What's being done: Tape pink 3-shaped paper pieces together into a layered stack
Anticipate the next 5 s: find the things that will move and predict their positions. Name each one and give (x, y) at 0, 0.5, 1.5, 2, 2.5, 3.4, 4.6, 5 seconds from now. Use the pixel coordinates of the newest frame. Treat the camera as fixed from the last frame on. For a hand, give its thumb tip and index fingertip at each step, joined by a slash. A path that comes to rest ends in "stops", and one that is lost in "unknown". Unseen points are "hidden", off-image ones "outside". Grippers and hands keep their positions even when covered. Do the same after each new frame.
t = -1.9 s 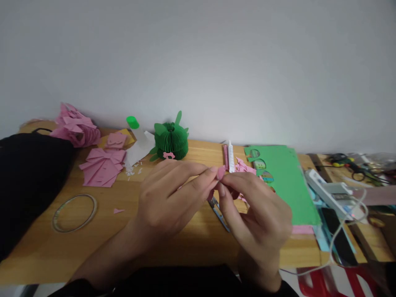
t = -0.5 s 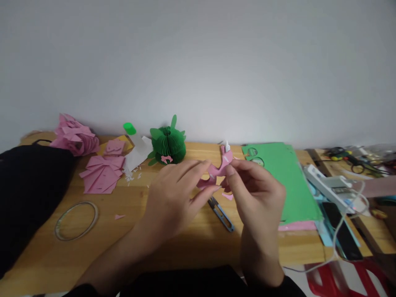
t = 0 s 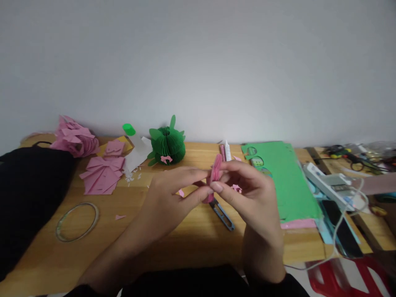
pink 3-shaped paper stack: (215, 177) (215, 185) (208, 194) (197, 208) (193, 209) (199, 206) stops
roll of white tape: (77, 222) (77, 222) (77, 222) (77, 222) (44, 242) hidden (196, 257) (203, 237)
blue-handled thread snips: (222, 214) (222, 214) (222, 214) hidden hidden (220, 211) (232, 198) (219, 199)
left hand: (209, 182)/(218, 184) (209, 185)/(215, 186) (205, 187)/(206, 182) (127, 206)/(128, 203) (108, 215)/(108, 208) (177, 262)/(176, 222) (198, 246)/(196, 225) (200, 236)/(201, 230)
right hand: (211, 186)/(213, 172) (222, 182)/(220, 173) (217, 176)/(210, 178) (207, 198)/(202, 199) (200, 201)/(197, 200) (230, 224)/(226, 211) (225, 207)/(220, 210) (203, 210)/(209, 217)

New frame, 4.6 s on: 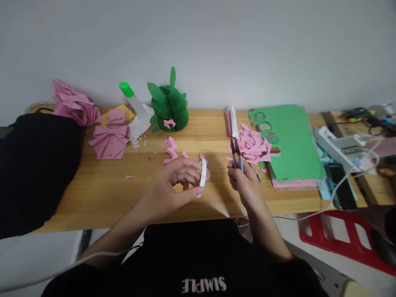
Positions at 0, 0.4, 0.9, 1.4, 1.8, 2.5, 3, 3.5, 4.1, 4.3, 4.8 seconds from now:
roll of white tape: (202, 176) (210, 163) (210, 154) (202, 173) (197, 186) (190, 179) (192, 174) (192, 171) (195, 172) stops
blue-handled thread snips: (237, 157) (224, 150) (224, 148) (222, 172) (209, 192) (222, 181) (218, 186) stops
left hand: (204, 190)/(201, 174) (206, 184)/(206, 179) (206, 181)/(205, 173) (204, 191)/(201, 180) (198, 203)/(196, 199) (199, 186)/(196, 184) (200, 182)/(198, 180) (201, 182)/(197, 178) (201, 182)/(196, 179) (201, 182)/(197, 178) (201, 183)/(200, 177)
right hand: (229, 167)/(225, 170) (208, 160)/(214, 170) (209, 155)/(219, 168) (207, 180)/(206, 181) (200, 196)/(199, 197) (224, 174)/(218, 191) (217, 182)/(219, 199) (217, 179)/(219, 200) (216, 180)/(220, 200) stops

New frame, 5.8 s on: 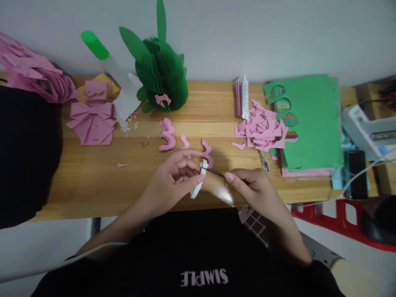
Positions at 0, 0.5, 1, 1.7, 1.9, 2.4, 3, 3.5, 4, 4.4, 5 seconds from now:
roll of white tape: (198, 181) (196, 180) (189, 180) (178, 181) (177, 188) (86, 166) stops
blue-handled thread snips: (223, 175) (221, 174) (217, 174) (213, 176) (215, 178) (212, 193) (231, 196) (236, 179) (245, 167) (239, 160) (239, 160)
small piece of white tape: hidden hidden hidden hidden hidden (187, 176) (203, 175) (213, 164) (222, 130) (228, 135) (229, 135)
left hand: (204, 177)/(204, 159) (202, 177)/(198, 156) (197, 177)/(190, 153) (185, 181)/(181, 148) (183, 192)/(179, 154) (93, 170)/(86, 154) (193, 172)/(190, 178) (210, 163)/(203, 172) (219, 134)/(212, 139) (225, 136)/(223, 144) (225, 138)/(221, 148)
right hand: (223, 175)/(230, 192) (222, 175)/(227, 190) (218, 175)/(220, 185) (211, 179)/(211, 182) (214, 182)/(216, 185) (214, 208)/(215, 185) (236, 215)/(235, 184) (241, 194)/(242, 175) (260, 166)/(236, 185) (253, 157)/(227, 179) (250, 157)/(229, 179)

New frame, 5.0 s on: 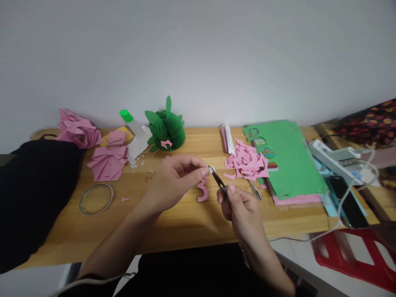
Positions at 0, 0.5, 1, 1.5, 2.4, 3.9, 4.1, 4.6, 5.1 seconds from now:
blue-handled thread snips: (223, 187) (222, 188) (223, 190) (226, 191) (227, 201) (224, 197) stops
small piece of white tape: (211, 169) (210, 170) (210, 172) (207, 174) (207, 188) stops
left hand: (209, 171)/(206, 178) (209, 172)/(207, 177) (209, 174)/(207, 179) (208, 174)/(203, 179) (207, 186)/(213, 169) (201, 179)/(213, 172) (201, 180)/(212, 173) (202, 182)/(213, 176) (203, 183)/(215, 181)
right hand: (229, 184)/(218, 206) (228, 184)/(220, 208) (228, 186)/(220, 210) (230, 190)/(222, 210) (228, 209)/(234, 207) (223, 199)/(238, 204) stops

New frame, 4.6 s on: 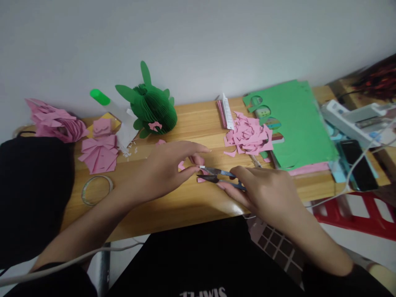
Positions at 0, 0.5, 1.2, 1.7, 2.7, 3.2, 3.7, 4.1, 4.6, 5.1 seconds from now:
blue-handled thread snips: (222, 177) (221, 178) (222, 180) (223, 180) (227, 168) (224, 167) stops
small piece of white tape: (202, 167) (202, 168) (204, 170) (205, 170) (202, 170) (208, 180) (212, 179) (211, 172) (209, 171) (206, 172)
left hand: (196, 163)/(208, 156) (198, 164)/(211, 161) (200, 167)/(212, 161) (202, 166)/(213, 160) (202, 171)/(204, 154) (208, 180)/(210, 162) (204, 178)/(205, 160) (203, 179)/(199, 158) (199, 176)/(198, 160) (186, 179)/(194, 157)
right hand: (219, 181)/(239, 183) (220, 182)/(239, 183) (223, 184)/(242, 184) (223, 185)/(243, 184) (224, 171)/(231, 167) (213, 180)/(212, 182) (216, 177)/(215, 181) (214, 171)/(214, 175) (211, 170)/(211, 173) (208, 171)/(208, 174)

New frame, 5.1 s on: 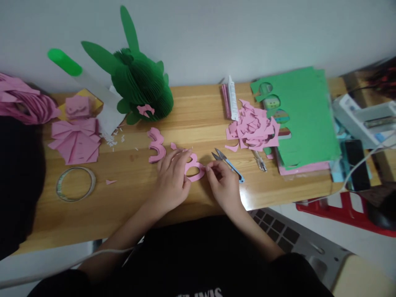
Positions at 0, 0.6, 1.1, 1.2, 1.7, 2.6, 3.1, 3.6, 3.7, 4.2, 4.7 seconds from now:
pink 3-shaped paper stack: (194, 167) (189, 165) (186, 160) (186, 160) (185, 161) (188, 165) (190, 167) (194, 169) stops
left hand: (182, 174)/(192, 151) (189, 171)/(189, 145) (189, 171)/(189, 143) (189, 171)/(189, 143) (189, 170)/(189, 143) (188, 169)/(192, 147) (190, 169)/(196, 160) (191, 177)/(200, 176) stops
right hand: (207, 167)/(206, 169) (197, 157)/(196, 160) (196, 156)/(196, 160) (196, 156)/(197, 161) (195, 156)/(197, 160) (200, 154)/(201, 155) (197, 156)/(200, 160) (205, 165)/(208, 169) (205, 168)/(207, 172) stops

